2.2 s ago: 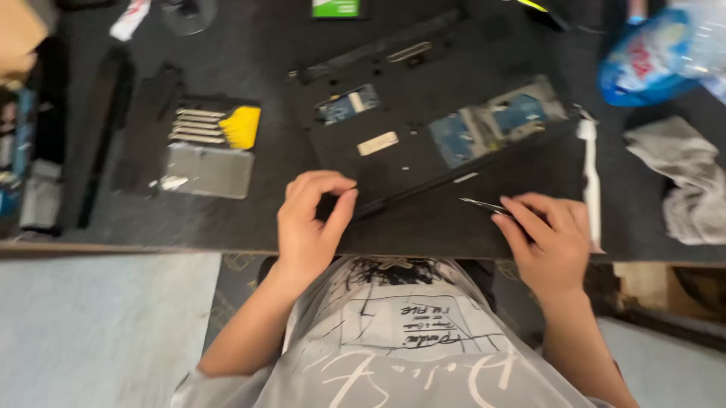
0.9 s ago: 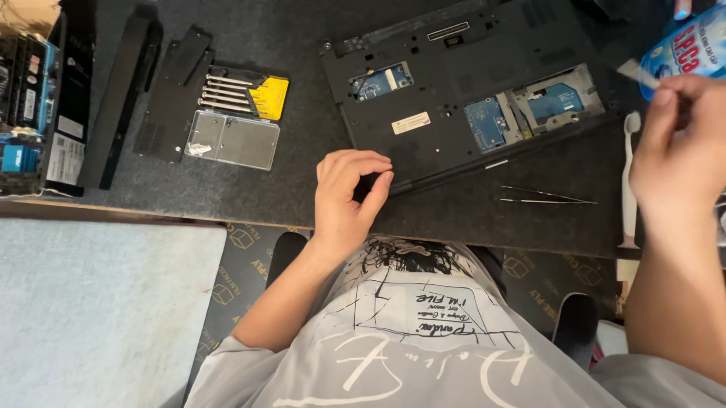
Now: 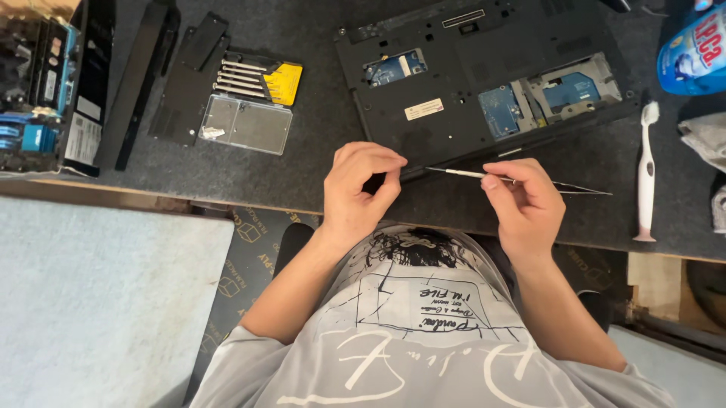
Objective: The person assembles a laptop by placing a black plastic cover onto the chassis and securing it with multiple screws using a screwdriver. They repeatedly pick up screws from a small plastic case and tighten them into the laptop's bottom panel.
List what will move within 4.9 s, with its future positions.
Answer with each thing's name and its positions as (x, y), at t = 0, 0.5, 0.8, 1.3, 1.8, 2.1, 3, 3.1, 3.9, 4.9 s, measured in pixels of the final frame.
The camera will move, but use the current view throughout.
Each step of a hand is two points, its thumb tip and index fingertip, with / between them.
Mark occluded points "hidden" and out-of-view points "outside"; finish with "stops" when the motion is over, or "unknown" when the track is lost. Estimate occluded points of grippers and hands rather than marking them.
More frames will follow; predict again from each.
silver precision screwdriver: (474, 175) (477, 166) (462, 166) (458, 168) (458, 168) (458, 169) (445, 159) stops
left hand: (396, 165)/(403, 167) (401, 166)/(399, 145) (404, 168)/(405, 154) (405, 168)/(407, 157) (403, 168)/(412, 159) (403, 169)/(412, 160) (405, 170)/(412, 164) (400, 168)/(408, 163) (399, 167)/(398, 157) (400, 169)/(400, 158)
right hand: (485, 174)/(487, 167) (506, 158)/(492, 161) (490, 157)/(478, 163) (484, 161)/(475, 167) (483, 158)/(475, 164) (480, 158)/(477, 165) (430, 146)/(437, 152) (445, 143)/(447, 150) (431, 162)/(433, 161) (427, 157)/(420, 159)

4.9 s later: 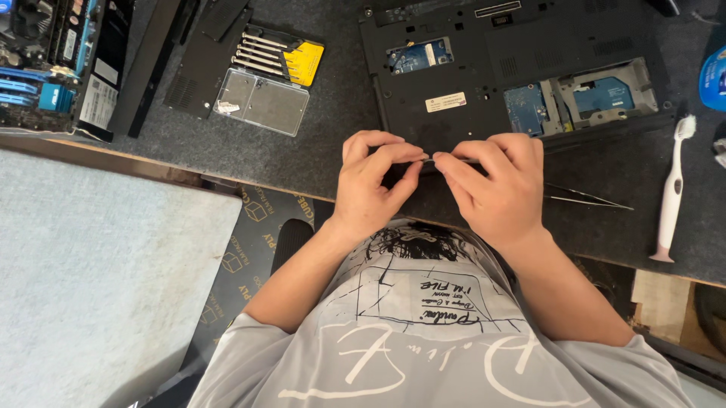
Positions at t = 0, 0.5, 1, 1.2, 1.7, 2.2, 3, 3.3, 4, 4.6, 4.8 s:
silver precision screwdriver: (466, 160) (463, 160) (459, 159) (461, 156) (480, 141) (464, 129) hidden hidden hidden hidden hidden
left hand: (417, 161)/(419, 150) (416, 160)/(419, 152) (418, 160)/(407, 152) (420, 160)/(410, 143) (372, 152)/(367, 132) (379, 156)/(374, 139) (406, 155)/(409, 149) (417, 165)/(423, 157) (431, 184)/(425, 147) stops
right hand: (448, 151)/(439, 152) (453, 156)/(434, 157) (453, 154)/(428, 157) (451, 151)/(434, 155) (467, 141)/(446, 164) (450, 136)/(451, 170) (423, 144)/(432, 165) (422, 149)/(422, 169) (433, 145)/(457, 139) (423, 154)/(456, 139) (423, 159)/(449, 143)

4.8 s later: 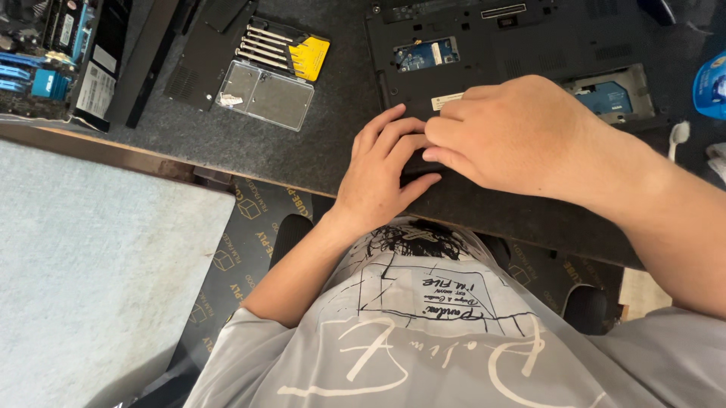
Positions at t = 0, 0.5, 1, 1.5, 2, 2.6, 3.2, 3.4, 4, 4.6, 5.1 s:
right hand: (429, 153)/(455, 138) (435, 153)/(461, 152) (432, 150)/(451, 138) (418, 166)/(426, 137) (465, 150)/(445, 158) (455, 146)/(446, 150) (444, 146)/(456, 157) (451, 145)/(455, 156) (437, 151)/(455, 159) (459, 152)/(465, 169) (528, 158)/(515, 153)

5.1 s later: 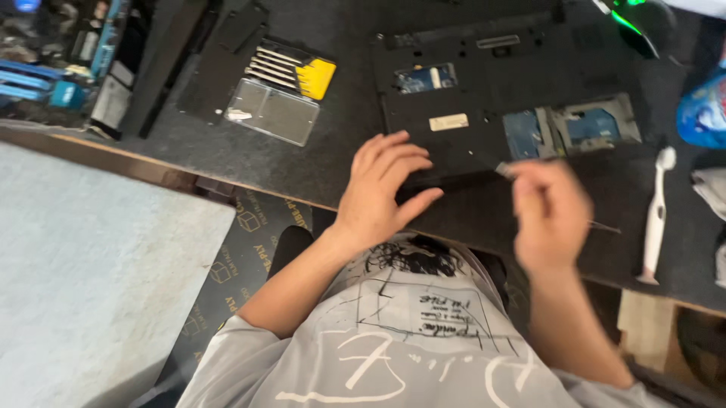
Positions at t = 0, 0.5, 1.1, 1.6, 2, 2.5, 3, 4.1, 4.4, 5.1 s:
silver precision screwdriver: (510, 171) (430, 222) (423, 233) (418, 227) (264, 41) (287, 45) (281, 49) (276, 54) stops
left hand: (439, 191)/(429, 165) (424, 217)/(425, 215) (417, 234)/(424, 222) (411, 228)/(413, 215) (313, 33)/(317, 29) (302, 58)/(317, 51) (272, 42)/(278, 46) (278, 77)/(286, 68) (279, 81)/(279, 55) (280, 81)/(275, 51)
right hand: (523, 178)/(511, 173) (445, 226)/(440, 218) (445, 226)/(440, 222) (446, 228)/(443, 217) (434, 238)/(437, 217) (433, 238)/(436, 220) (431, 236)/(435, 222) stops

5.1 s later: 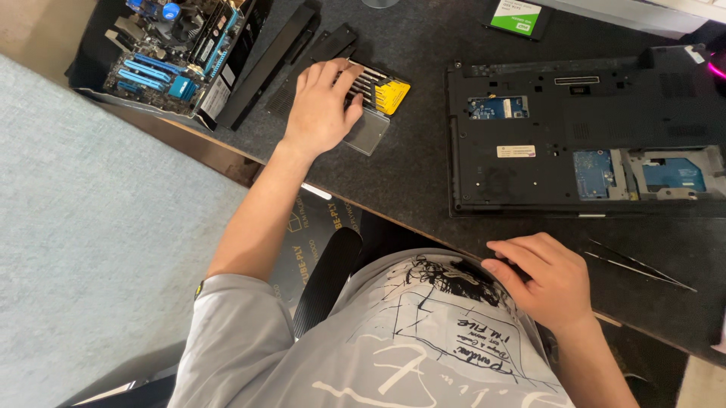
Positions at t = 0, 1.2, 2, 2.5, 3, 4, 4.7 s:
left hand: (359, 96)/(360, 69) (369, 99)/(366, 64) (351, 106)/(357, 102) (358, 108)/(358, 107) (361, 112)/(358, 100) (371, 118)/(361, 88) (375, 121)/(366, 85)

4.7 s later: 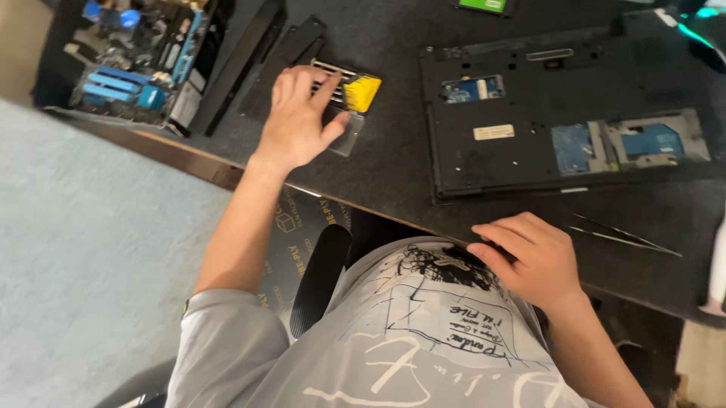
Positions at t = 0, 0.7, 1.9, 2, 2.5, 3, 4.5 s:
small black plastic cover: (302, 39) (302, 39) (302, 39) (302, 39) (302, 39) (302, 39) (426, 36)
left hand: (348, 114)/(335, 78) (347, 113)/(338, 73) (353, 117)/(340, 75) (354, 119)/(340, 75) (434, 146)/(433, 115) (269, 35)/(274, 35) (424, 55)/(418, 23)
right hand: (471, 242)/(476, 232) (470, 241)/(475, 228) (473, 242)/(476, 230) (475, 243)/(478, 233) (522, 198)/(523, 185) (531, 176)/(534, 164) (475, 93)/(464, 79)

